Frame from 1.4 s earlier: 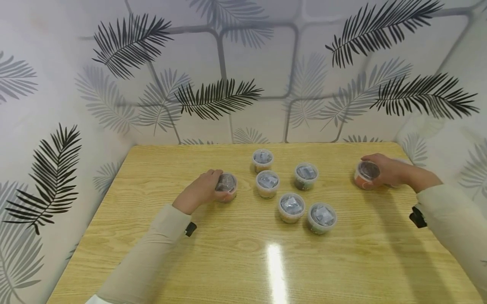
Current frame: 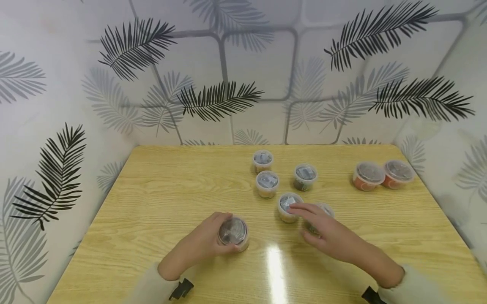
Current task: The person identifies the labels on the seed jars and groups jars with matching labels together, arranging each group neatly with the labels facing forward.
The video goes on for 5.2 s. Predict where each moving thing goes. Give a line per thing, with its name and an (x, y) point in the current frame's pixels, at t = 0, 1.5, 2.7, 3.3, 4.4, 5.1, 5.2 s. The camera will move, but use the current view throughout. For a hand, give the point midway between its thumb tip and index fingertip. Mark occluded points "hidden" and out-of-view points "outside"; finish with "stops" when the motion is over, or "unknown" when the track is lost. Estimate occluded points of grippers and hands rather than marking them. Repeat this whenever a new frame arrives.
wide seed jar with red-orange label: (234, 234) (261, 246) (263, 244) (259, 251) stops
left hand: (238, 224) (253, 237) (253, 235) (250, 242) stops
right hand: (291, 215) (271, 230) (275, 230) (271, 238) stops

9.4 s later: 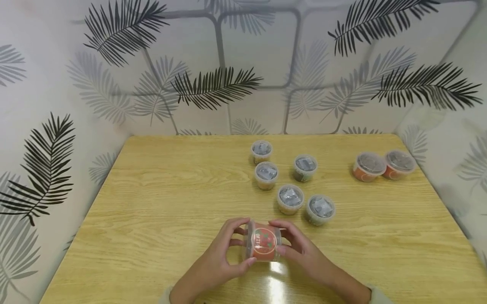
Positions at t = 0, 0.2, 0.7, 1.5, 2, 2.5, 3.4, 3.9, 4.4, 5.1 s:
wide seed jar with red-orange label: (263, 241) (264, 243) (264, 236) (255, 245) (259, 244) (260, 237) (265, 248) (292, 222) (335, 174) (344, 159)
left hand: (253, 234) (253, 234) (252, 230) (254, 235) (255, 233) (253, 228) (259, 239) (259, 221) (275, 199) (296, 192)
right hand: (273, 228) (273, 230) (275, 227) (271, 232) (267, 231) (269, 225) (263, 238) (287, 214) (326, 170) (334, 155)

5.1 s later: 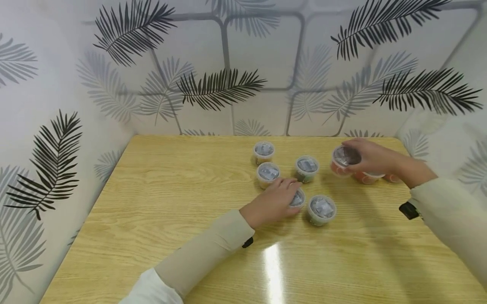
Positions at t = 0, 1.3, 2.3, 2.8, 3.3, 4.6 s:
small seed jar with yellow label: (295, 201) (293, 203) (290, 208) (275, 230) (267, 240) (273, 219)
left hand: (298, 193) (295, 196) (292, 201) (279, 220) (272, 227) (265, 207)
right hand: (336, 157) (333, 163) (333, 161) (327, 170) (309, 205) (285, 211)

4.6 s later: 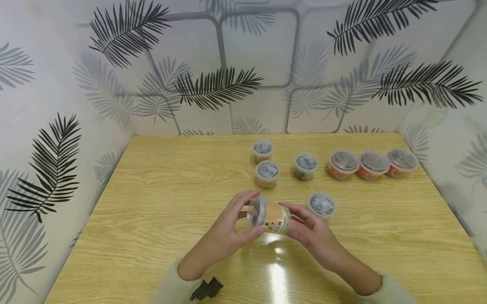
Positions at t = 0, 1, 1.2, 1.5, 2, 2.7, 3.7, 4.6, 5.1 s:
small seed jar with yellow label: (269, 216) (265, 217) (264, 217) (263, 216) (236, 201) (187, 180) (151, 171) (147, 175) (145, 176)
small seed jar with yellow label: (267, 174) (267, 174) (267, 174) (267, 174) (267, 174) (266, 174) (265, 173) (265, 174) (250, 179)
left hand: (262, 204) (261, 206) (261, 206) (259, 204) (239, 191) (198, 173) (164, 166) (160, 163) (205, 183)
right hand: (283, 208) (278, 209) (278, 210) (277, 208) (285, 176) (269, 164) (262, 166) (262, 167) (252, 168)

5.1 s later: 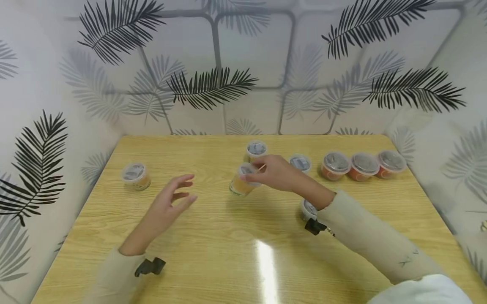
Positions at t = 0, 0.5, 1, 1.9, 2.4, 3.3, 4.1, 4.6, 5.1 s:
small seed jar with yellow label: (244, 180) (233, 197) (236, 201) (242, 215) (245, 215) (246, 213) (249, 215) stops
left hand: (199, 183) (228, 199) (229, 202) (234, 209) (237, 215) (240, 212) (246, 214) stops
right hand: (247, 168) (241, 182) (240, 181) (250, 198) (251, 195) (255, 196) (253, 192) stops

